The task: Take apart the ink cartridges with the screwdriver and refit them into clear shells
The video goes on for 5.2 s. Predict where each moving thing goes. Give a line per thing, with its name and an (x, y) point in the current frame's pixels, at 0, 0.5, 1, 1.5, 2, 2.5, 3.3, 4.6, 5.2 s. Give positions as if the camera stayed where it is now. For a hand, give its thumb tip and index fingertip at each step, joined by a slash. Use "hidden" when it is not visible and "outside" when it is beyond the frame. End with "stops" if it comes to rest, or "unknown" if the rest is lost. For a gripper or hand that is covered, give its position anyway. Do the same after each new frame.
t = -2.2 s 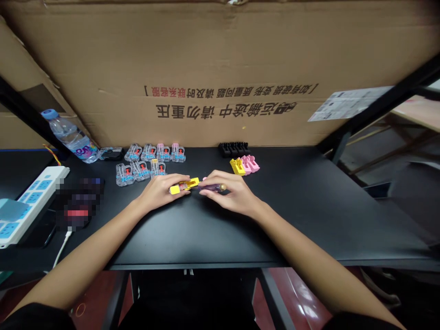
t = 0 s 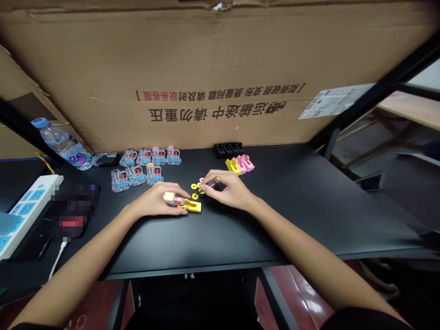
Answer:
small purple screwdriver: (212, 182) (221, 174) (199, 195) (202, 192) (203, 195) (204, 194) (236, 163) (233, 166) (258, 154)
clear shell with yellow cap: (173, 199) (174, 196) (180, 188) (177, 190) (180, 194) (180, 196) (172, 184) stops
yellow plastic housing: (192, 206) (193, 204) (192, 194) (190, 192) (194, 194) (194, 193) (220, 167) (223, 164) (227, 163)
left hand: (187, 213)/(191, 200) (182, 208)/(183, 199) (184, 195)/(182, 188) (180, 196)/(180, 188) (182, 199)/(184, 190) (183, 199)/(185, 190) (176, 187)/(177, 178) (179, 191)/(180, 180) (178, 189)/(178, 176)
right hand: (200, 186)/(202, 190) (211, 175)/(205, 178) (197, 197)/(191, 198) (196, 193)/(190, 193) (196, 192)/(198, 195) (198, 191)/(198, 193) (226, 162)/(226, 167) (227, 167)/(226, 159) (251, 155)/(254, 154)

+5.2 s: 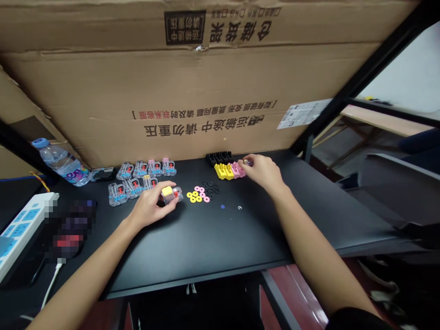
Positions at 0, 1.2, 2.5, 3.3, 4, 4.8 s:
small purple screwdriver: (247, 162) (199, 197) (264, 153) (250, 165) hidden hidden
clear shell with yellow cap: (170, 194) (181, 199) (166, 187) (167, 189) (171, 188) (171, 188)
left hand: (175, 199)/(174, 186) (185, 207)/(184, 182) (170, 195)/(168, 175) (170, 197)/(174, 185) (174, 199)/(176, 183) (172, 193)/(172, 175)
right hand: (240, 163)/(243, 162) (190, 195)/(188, 195) (254, 150)/(250, 151) (248, 168)/(245, 165) (236, 156)/(230, 155) (225, 162)/(219, 163)

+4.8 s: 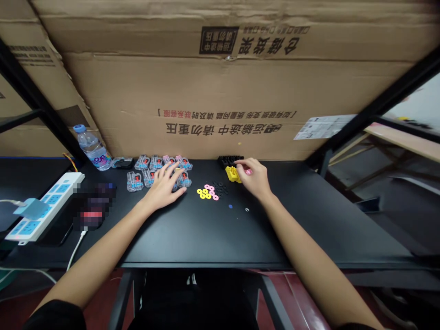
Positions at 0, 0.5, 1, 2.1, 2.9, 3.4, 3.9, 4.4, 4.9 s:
left hand: (184, 187)/(186, 171) (183, 188)/(186, 175) (183, 183)/(186, 172) (182, 184)/(178, 169) (181, 187)/(178, 171) (185, 184)/(182, 164) (141, 158)/(159, 146) (184, 186)/(187, 177) (181, 187)/(184, 171)
right hand: (238, 165)/(232, 165) (204, 196)/(197, 181) (200, 193)/(194, 183) (207, 182)/(201, 173) (205, 182)/(202, 175) (214, 171)/(205, 164) (249, 160)/(227, 151) (202, 188)/(199, 179) (202, 191)/(193, 184)

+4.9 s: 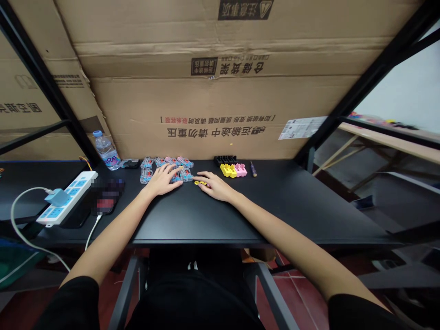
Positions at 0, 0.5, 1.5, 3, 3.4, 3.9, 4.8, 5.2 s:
yellow plastic housing: (224, 170) (224, 170) (228, 170) (207, 176) (200, 187) (200, 187) (199, 195) (198, 194)
left hand: (182, 182)/(184, 168) (181, 181)/(186, 173) (181, 181)/(185, 176) (192, 183)/(195, 171) (199, 198)/(199, 183) (197, 194)/(194, 188) (196, 197)/(192, 193) (196, 197)/(193, 193)
right hand: (200, 185)/(192, 179) (199, 184)/(195, 184) (220, 166)/(215, 167) (208, 171)/(206, 178) (205, 181)/(205, 185) (203, 190)/(198, 186) (207, 182)/(206, 182) (203, 179)/(200, 181)

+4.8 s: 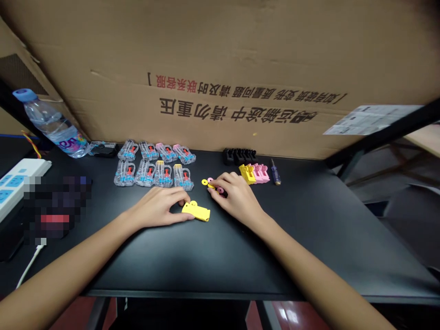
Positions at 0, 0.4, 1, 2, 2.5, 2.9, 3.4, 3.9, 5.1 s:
yellow plastic housing: (197, 212) (196, 211) (196, 212) (198, 207) (185, 214) (188, 213) (188, 217) (186, 217) (189, 214)
small yellow ring: (211, 186) (205, 189) (194, 205) (191, 214) (190, 219) (190, 220) (193, 220) (193, 214) hidden
small yellow ring: hidden hidden hidden hidden hidden (216, 193) (216, 194) hidden (196, 208)
left hand: (193, 216)/(187, 205) (193, 216)/(188, 206) (193, 218)/(188, 208) (191, 217)/(188, 207) (189, 209)/(191, 203) (189, 213)/(192, 208) (192, 216)/(196, 209) (193, 223)/(189, 206) (192, 220)/(191, 209)
right hand: (210, 187)/(208, 185) (207, 190)/(201, 192) (194, 203)/(190, 202) (199, 209)/(192, 203) (210, 202)/(194, 206) (225, 180)/(219, 183) (209, 195)/(205, 194) (216, 188)/(216, 194) (197, 208)/(193, 208)

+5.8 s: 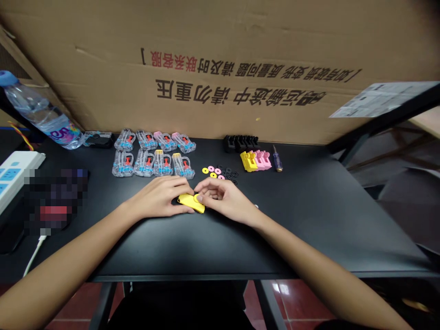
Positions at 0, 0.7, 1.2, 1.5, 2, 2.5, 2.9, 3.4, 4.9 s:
clear shell with yellow cap: (183, 166) (183, 166) (183, 166) (183, 166) (183, 166) (184, 167) (186, 187) (190, 197) (191, 201)
yellow plastic housing: (192, 203) (193, 203) (193, 203) (193, 201) (203, 191) (227, 167) (226, 169) (212, 198) (214, 203)
small yellow ring: (197, 198) (196, 198) (196, 197) (195, 194) (204, 184) (229, 160) (219, 176) (210, 192) (209, 199)
left hand: (196, 211)/(192, 197) (197, 212)/(191, 198) (194, 210)/(185, 200) (192, 206)/(182, 202) (194, 197)/(199, 189) (183, 185)/(189, 178) (190, 204)/(195, 173) (190, 223)/(193, 186) (190, 220)/(201, 184)
right hand: (195, 198)/(195, 194) (193, 198)/(199, 193) (203, 189)/(205, 195) (204, 187)/(217, 204) (201, 204)/(196, 182) (222, 172)/(220, 159) (216, 178)/(216, 166) (206, 209)/(198, 194) (205, 215)/(202, 201)

